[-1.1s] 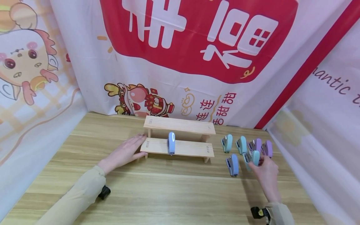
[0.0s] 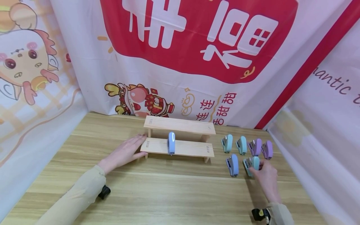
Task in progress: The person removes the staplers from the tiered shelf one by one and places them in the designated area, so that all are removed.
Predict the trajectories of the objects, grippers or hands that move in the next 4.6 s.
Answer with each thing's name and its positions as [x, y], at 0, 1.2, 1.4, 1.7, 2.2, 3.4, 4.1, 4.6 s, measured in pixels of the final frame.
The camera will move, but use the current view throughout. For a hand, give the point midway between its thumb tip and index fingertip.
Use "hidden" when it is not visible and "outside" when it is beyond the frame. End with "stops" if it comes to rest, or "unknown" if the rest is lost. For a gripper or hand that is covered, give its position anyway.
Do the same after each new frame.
right hand: [250, 167] [250, 168] [250, 168] [252, 166] [247, 155] [204, 143] [183, 144] [174, 145]

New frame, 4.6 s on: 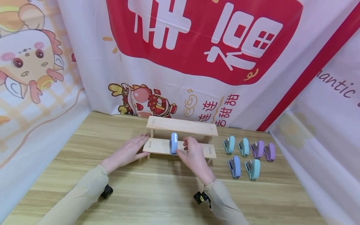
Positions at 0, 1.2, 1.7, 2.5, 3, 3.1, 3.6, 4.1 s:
light blue stapler: [174, 143] [174, 143] [175, 142] [179, 142] [191, 143] [194, 143] [208, 144] [222, 146]
right hand: [177, 145] [172, 145] [172, 145] [179, 146] [190, 145] [192, 145] [206, 146] [220, 149]

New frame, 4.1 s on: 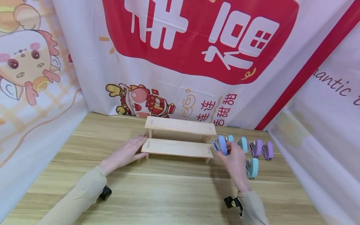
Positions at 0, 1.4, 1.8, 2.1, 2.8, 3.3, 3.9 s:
light blue stapler: [220, 146] [259, 155] [268, 157] [270, 161] [268, 165] stops
right hand: [219, 148] [256, 159] [264, 161] [267, 165] [265, 168] stops

